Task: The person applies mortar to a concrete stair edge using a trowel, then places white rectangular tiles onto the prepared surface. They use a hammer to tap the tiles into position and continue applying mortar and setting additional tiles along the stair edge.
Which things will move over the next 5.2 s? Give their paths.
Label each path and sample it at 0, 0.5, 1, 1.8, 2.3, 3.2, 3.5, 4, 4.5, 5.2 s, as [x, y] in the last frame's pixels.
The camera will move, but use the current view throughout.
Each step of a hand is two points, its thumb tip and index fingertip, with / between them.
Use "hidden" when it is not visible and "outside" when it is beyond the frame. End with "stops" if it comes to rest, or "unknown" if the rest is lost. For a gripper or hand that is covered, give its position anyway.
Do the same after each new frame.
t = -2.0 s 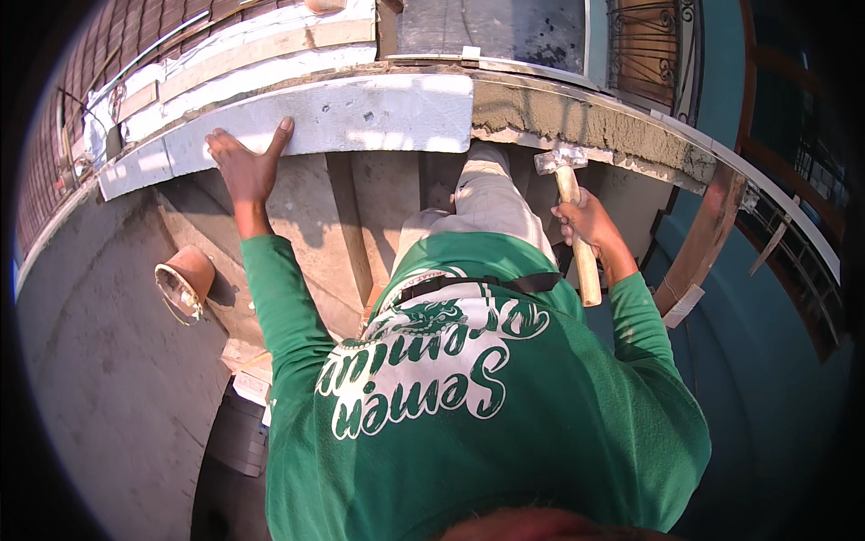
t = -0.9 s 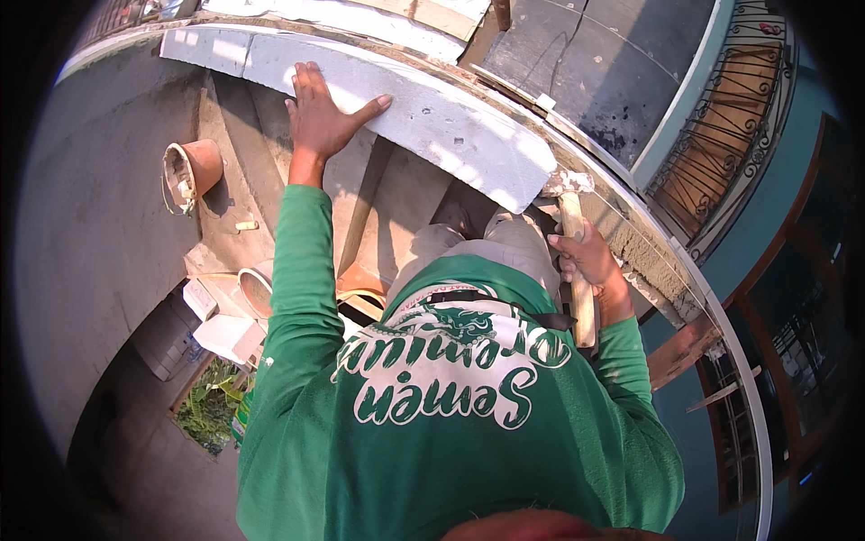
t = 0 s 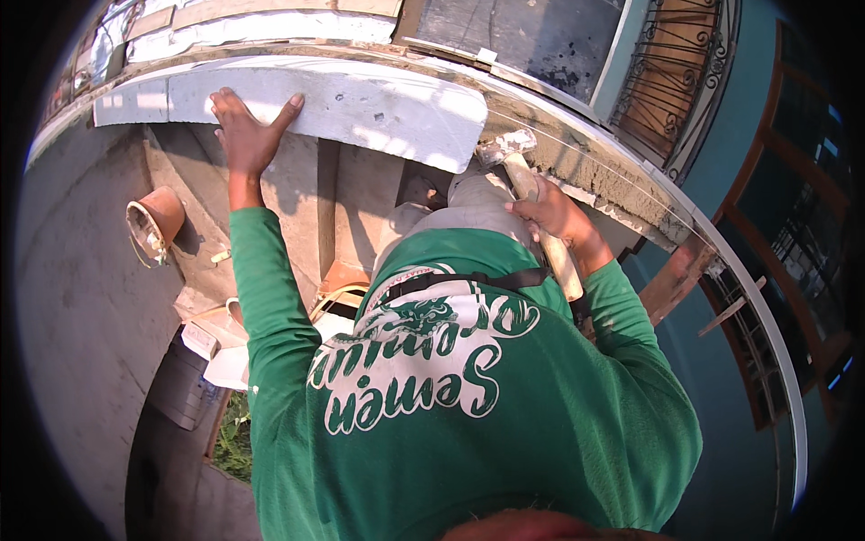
wooden-handled hammer: [527, 189] [542, 213] [485, 145] [413, 109] [408, 162] [270, 149] stops
square-bladed trowel: hidden hidden hidden hidden hidden hidden hidden [161, 226] [150, 225] [154, 198]
left hand: [302, 102]/[227, 90] [306, 91]/[231, 87] [380, 90]/[296, 64] [363, 191]/[333, 179] [420, 293]/[425, 291] [397, 285]/[391, 288] [372, 291]/[361, 306] [368, 289]/[355, 304] [360, 297]/[350, 310] [359, 296]/[348, 307]
right hand: [507, 207]/[510, 183] [525, 233]/[539, 202] [488, 168]/[496, 127] [440, 118]/[447, 76] [418, 166]/[410, 129] [376, 177]/[379, 170] [348, 178]/[357, 173] [272, 227]/[272, 211] [154, 225]/[150, 213] [170, 200]/[164, 191]

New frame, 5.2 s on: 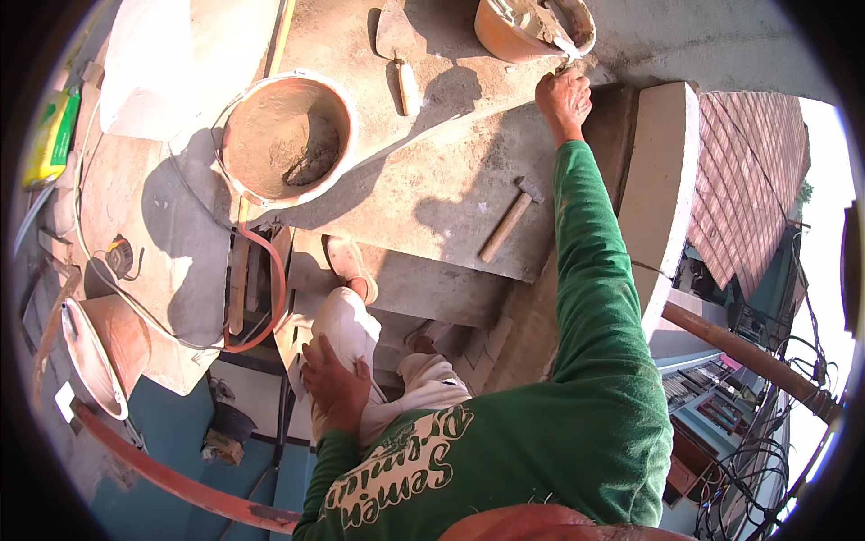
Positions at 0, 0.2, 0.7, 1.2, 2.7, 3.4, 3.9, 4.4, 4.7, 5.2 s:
square-bladed trowel: [565, 54] [543, 76] outside outside [505, 212] [571, 266] [588, 260] [616, 273] [516, 285] [481, 283]
orange mortar bucket with green-grip handle: [534, 27] [534, 27] [537, 20] [528, 18] [443, 231] stops
left hand: [358, 363]/[318, 336] [360, 366]/[319, 340] [357, 356]/[318, 328] [351, 353]/[313, 325] [365, 352]/[329, 325] [373, 362]/[341, 334] [376, 360]/[342, 333] [375, 353]/[341, 324] [368, 350]/[336, 322] [374, 362]/[338, 337]
right hand: [548, 78]/[561, 76] [527, 109]/[538, 107] outside outside [469, 269]/[469, 259] [570, 274]/[561, 284] [579, 277]/[577, 281] [597, 295]/[592, 301] [515, 327]/[512, 322] [479, 325]/[485, 310]

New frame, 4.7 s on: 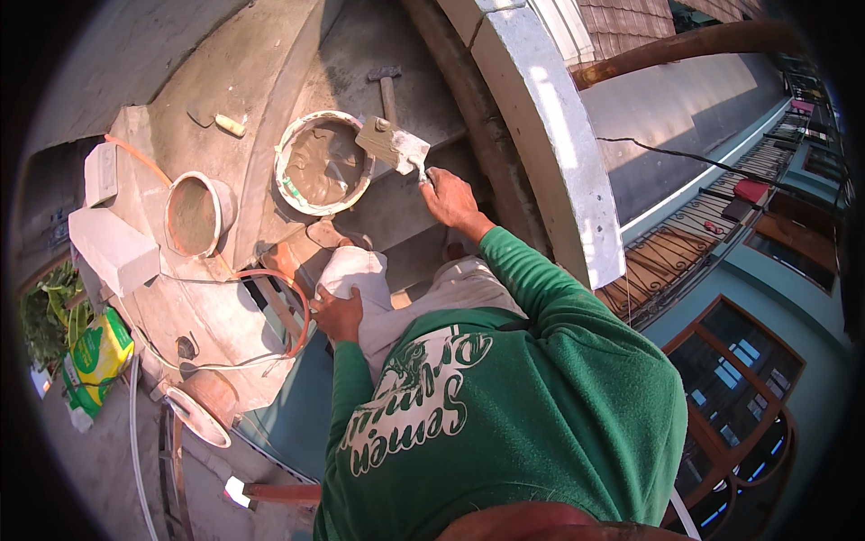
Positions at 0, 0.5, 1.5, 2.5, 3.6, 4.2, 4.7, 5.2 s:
square-bladed trowel: [403, 150] [395, 172] [470, 192] [501, 244] [557, 354] [546, 368] [534, 347] [555, 297]
left hand: [354, 289]/[317, 285] [360, 295]/[323, 294] [347, 265]/[309, 255] [337, 307]/[336, 302] [334, 269]/[330, 262] [323, 274]/[320, 267] [301, 297]/[299, 291] [294, 298]/[292, 292]
right hand: [423, 183]/[430, 180] [416, 205]/[418, 189] [479, 238]/[485, 228] [481, 292]/[491, 287] [528, 352]/[521, 356] [529, 363]/[524, 363] [514, 348]/[508, 350] [539, 299]/[530, 300]

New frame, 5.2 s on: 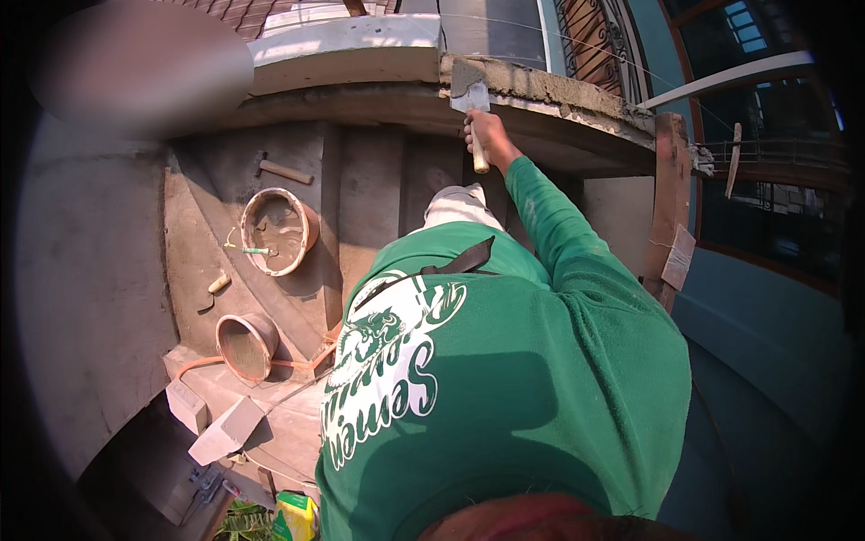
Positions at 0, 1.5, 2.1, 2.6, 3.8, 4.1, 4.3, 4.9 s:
square-bladed trowel: [470, 95] [343, 180] [340, 196] [308, 205] [473, 167] [518, 194] [523, 189] [431, 138]
left hand: [359, 332]/[358, 333] [416, 349]/[420, 354] [488, 351]/[493, 355] [448, 335]/[451, 338] [364, 304]/[366, 308] [360, 303]/[362, 308] [361, 309]/[364, 314] [396, 329]/[406, 336]
right hand: [465, 111]/[464, 121] [371, 190]/[375, 191] [369, 187]/[355, 182] [323, 206]/[338, 206] [473, 187]/[485, 188] [508, 211]/[517, 221] [509, 208]/[514, 220] [436, 148]/[449, 145]

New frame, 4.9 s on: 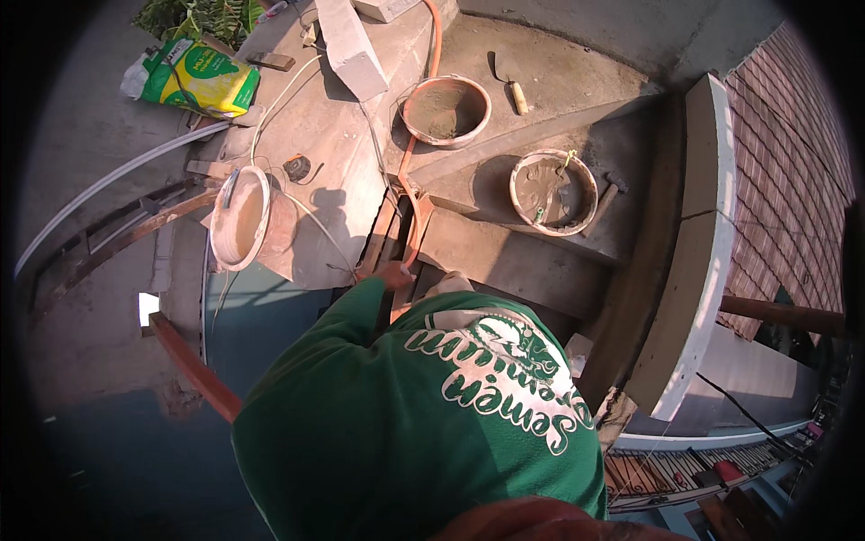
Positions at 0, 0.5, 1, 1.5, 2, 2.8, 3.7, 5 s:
square-bladed trowel: [577, 356] [616, 293] [577, 317] [590, 330] [572, 315] [382, 97] [413, 221] [488, 280]
long white concrete block: [350, 45] [350, 45] [350, 45] [339, 30] [334, 38] [324, 127] [369, 281] [443, 281]
left hand: [417, 279]/[405, 283] [416, 292]/[405, 306] [327, 137]/[307, 154] [367, 41]/[311, 50] [353, 63]/[307, 68] [302, 149]/[289, 146] [355, 368]/[302, 302] [436, 328]/[395, 274]
right hand: [568, 360]/[565, 367] [599, 307]/[601, 312] [575, 334]/[577, 332] [558, 347]/[568, 349] [555, 340]/[558, 348] [378, 117]/[377, 118] [398, 257]/[395, 259] [466, 288]/[459, 289]

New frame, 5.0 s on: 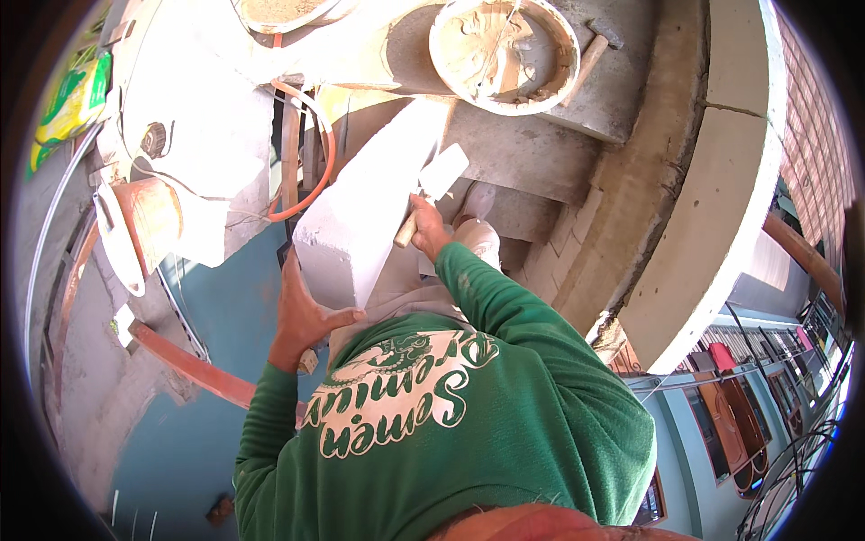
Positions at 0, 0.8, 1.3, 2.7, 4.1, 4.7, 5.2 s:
square-bladed trowel: [439, 176] [557, 12] [539, 41] [474, 144] [402, 163] [358, 187] [424, 213]
long white concrete block: [368, 206] [357, 195] [364, 188] [360, 208] [357, 200] stops
left hand: [355, 296]/[288, 234] [362, 265]/[306, 215] [373, 261]/[317, 216] [344, 294]/[291, 253] [335, 286]/[286, 242] [336, 271]/[287, 228] [329, 278]/[279, 235]
right hand: [411, 192]/[404, 193] [532, 60]/[554, 64] [542, 63]/[556, 66] [496, 183]/[497, 196] [419, 190]/[433, 181] [384, 215]/[394, 203] [433, 231]/[440, 215]

